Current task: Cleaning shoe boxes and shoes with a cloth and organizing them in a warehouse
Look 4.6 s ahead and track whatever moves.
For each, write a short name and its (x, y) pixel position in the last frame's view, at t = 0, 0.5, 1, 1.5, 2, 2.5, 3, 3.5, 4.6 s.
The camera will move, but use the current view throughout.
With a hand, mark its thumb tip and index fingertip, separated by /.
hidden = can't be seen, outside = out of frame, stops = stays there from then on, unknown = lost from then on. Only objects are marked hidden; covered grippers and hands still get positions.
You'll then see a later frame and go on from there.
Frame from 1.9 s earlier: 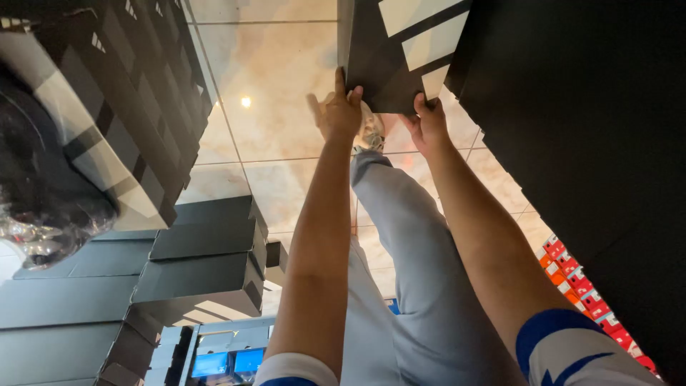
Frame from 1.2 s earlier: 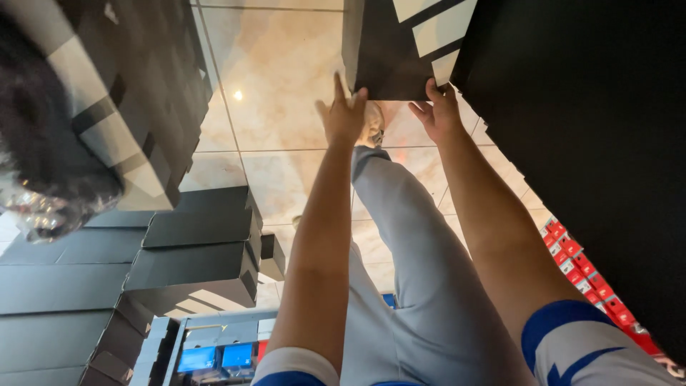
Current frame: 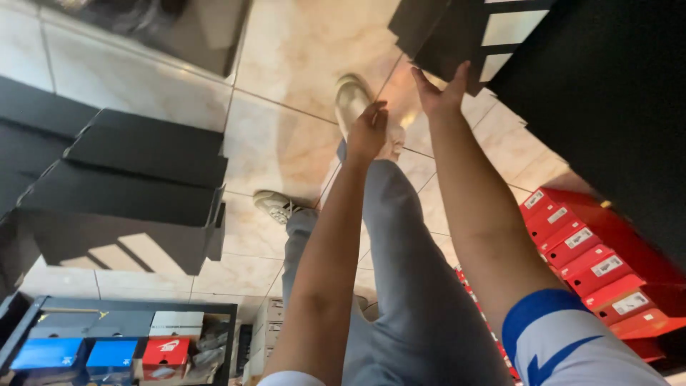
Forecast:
pale peach cloth: (392, 142) (372, 92) (375, 84) (308, 207) (109, 300) (106, 265) (161, 241) (183, 239) (78, 198)
black Adidas shoe box: (472, 38) (461, 34) (470, 49) (171, 285) stops
black Adidas shoe box: (123, 227) (123, 227) (123, 227) (123, 227) (128, 223) (114, 211) (122, 205) (109, 223) (147, 214)
left hand: (383, 114)/(385, 104) (413, 81)/(410, 55) (412, 82)/(413, 66) (276, 215)/(300, 186) (160, 284)/(157, 282) (165, 267)/(139, 278) (178, 256)/(165, 259) (173, 261)/(177, 280) (195, 251)/(189, 252)
right hand: (469, 62)/(450, 59) (449, 67)/(439, 68) (452, 71)/(441, 68) (320, 210)/(317, 180) (137, 317)/(114, 306) (148, 282)/(124, 277) (148, 235)/(146, 228) (171, 238)/(170, 228) (43, 192)/(63, 184)

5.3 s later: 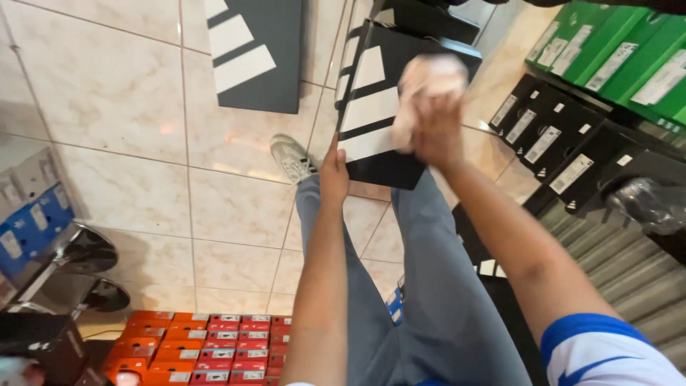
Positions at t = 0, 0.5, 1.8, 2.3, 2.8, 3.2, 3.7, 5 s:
pale peach cloth: (427, 88) (440, 124) (453, 157) (427, 78) (410, 58) (374, 153) (394, 172) (536, 116)
black Adidas shoe box: (397, 107) (401, 106) (394, 108) (392, 104) (396, 113) (400, 101) (413, 97) (455, 111)
left hand: (342, 148)/(336, 132) (341, 146)/(334, 124) (342, 152)/(332, 128) (342, 153)/(334, 127) (345, 151)/(338, 127) (317, 150)/(307, 127) (357, 162)/(364, 157) (533, 145)/(555, 117)
right hand: (412, 128)/(412, 99) (417, 146)/(434, 127) (442, 149)/(436, 153) (411, 104)/(421, 79) (395, 80)/(403, 46) (373, 188)/(381, 140) (480, 130)/(474, 114) (542, 170)/(531, 145)

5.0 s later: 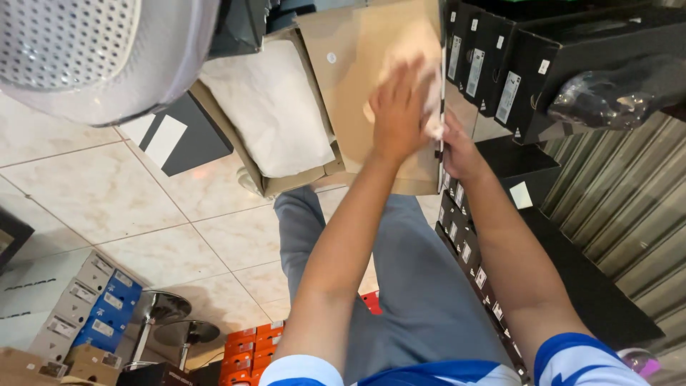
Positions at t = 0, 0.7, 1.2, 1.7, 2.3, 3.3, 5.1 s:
pale peach cloth: (407, 75) (410, 137) (221, 218) (285, 172) (273, 173) (329, 249) (476, 223)
black Adidas shoe box: (327, 107) (338, 105) (268, 130) (283, 109) (289, 119) (410, 214) (498, 205)
left hand: (423, 104)/(424, 69) (423, 156)/(437, 136) (189, 197)/(220, 202) (261, 149)/(248, 146) (251, 153)/(227, 151) (326, 216)/(348, 233) (478, 217)/(474, 189)
right hand: (439, 129)/(427, 101) (449, 134)/(437, 106) (325, 205)/(312, 177) (328, 154)/(346, 124) (354, 112)/(356, 99) (465, 259)/(468, 229) unknown

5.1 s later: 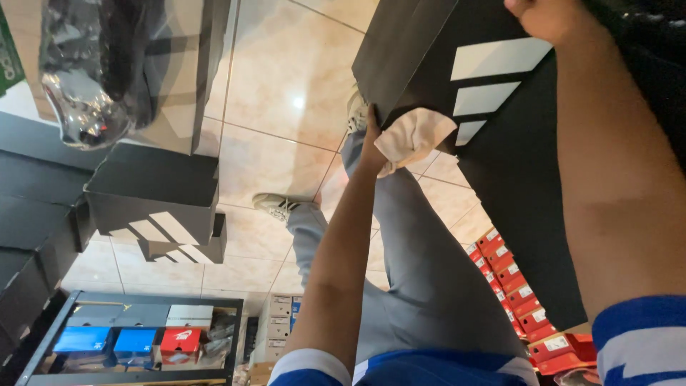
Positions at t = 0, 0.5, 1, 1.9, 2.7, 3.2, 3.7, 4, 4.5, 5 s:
pale peach cloth: (413, 137) (411, 139) (389, 155) (152, 261) (126, 210) (135, 187) (139, 171) (172, 220) (184, 219) (182, 231)
black Adidas shoe box: (456, 64) (448, 72) (431, 90) (259, 263) stops
black Adidas shoe box: (152, 198) (152, 198) (152, 198) (152, 198) (170, 204) (181, 213) (179, 217) (170, 211) (158, 224) (153, 217)
left hand: (403, 133)/(373, 105) (400, 134)/(367, 104) (376, 151)/(363, 132) (213, 274)/(211, 266) (184, 237)/(182, 230) (188, 241)/(182, 235) (177, 244)/(172, 234) (171, 239)/(165, 228) (167, 244)/(157, 238) (176, 234)/(159, 232)

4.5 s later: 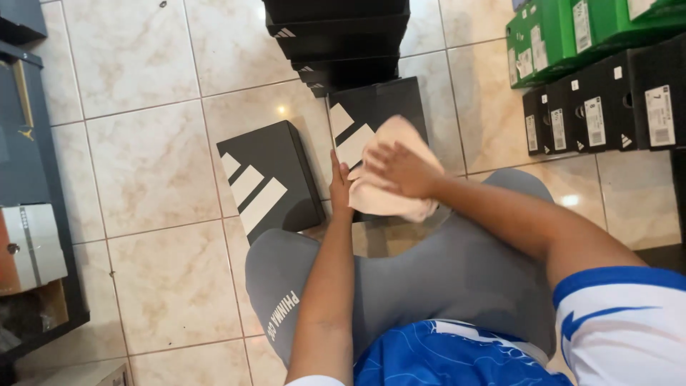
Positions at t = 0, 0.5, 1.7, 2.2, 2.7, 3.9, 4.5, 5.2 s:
pale peach cloth: (391, 172) (378, 174) (402, 184) (440, 218) (367, 239) (347, 169) (331, 160) (332, 164)
black Adidas shoe box: (381, 145) (379, 138) (381, 139) (381, 150) (383, 163) (381, 155) (382, 147) (379, 147)
right hand: (377, 183)/(365, 157) (368, 178)/(367, 149) (411, 187)/(412, 191) (463, 181)/(466, 185) (381, 223)/(381, 220) (393, 160)/(381, 131) (461, 290)/(462, 282) unknown

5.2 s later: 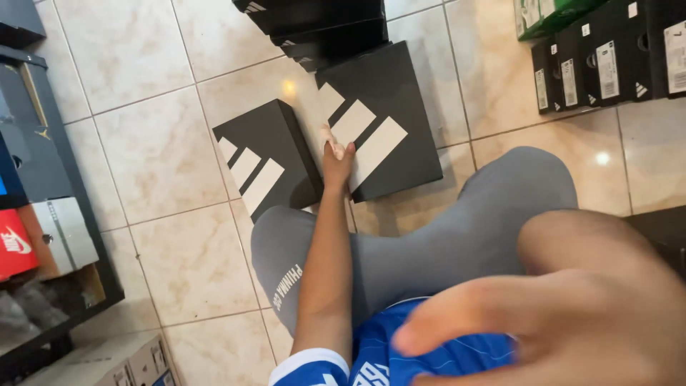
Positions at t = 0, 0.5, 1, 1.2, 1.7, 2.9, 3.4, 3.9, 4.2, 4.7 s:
pale peach cloth: (333, 143) (330, 138) (353, 139) (367, 120) (498, 113) (483, 83) (457, 156) (305, 177) (301, 180) (291, 171)
black Adidas shoe box: (378, 121) (381, 121) (388, 122) (395, 113) (440, 114) (433, 106) (427, 110) (375, 122) stops
left hand: (353, 139)/(329, 138) (349, 139)/(330, 135) (332, 123)/(327, 125) (358, 110)/(357, 101) (511, 123)/(513, 99) (497, 96)/(498, 80) (445, 165)/(451, 156) (338, 140)/(320, 137) (347, 154)/(331, 150) (339, 146)/(321, 122)

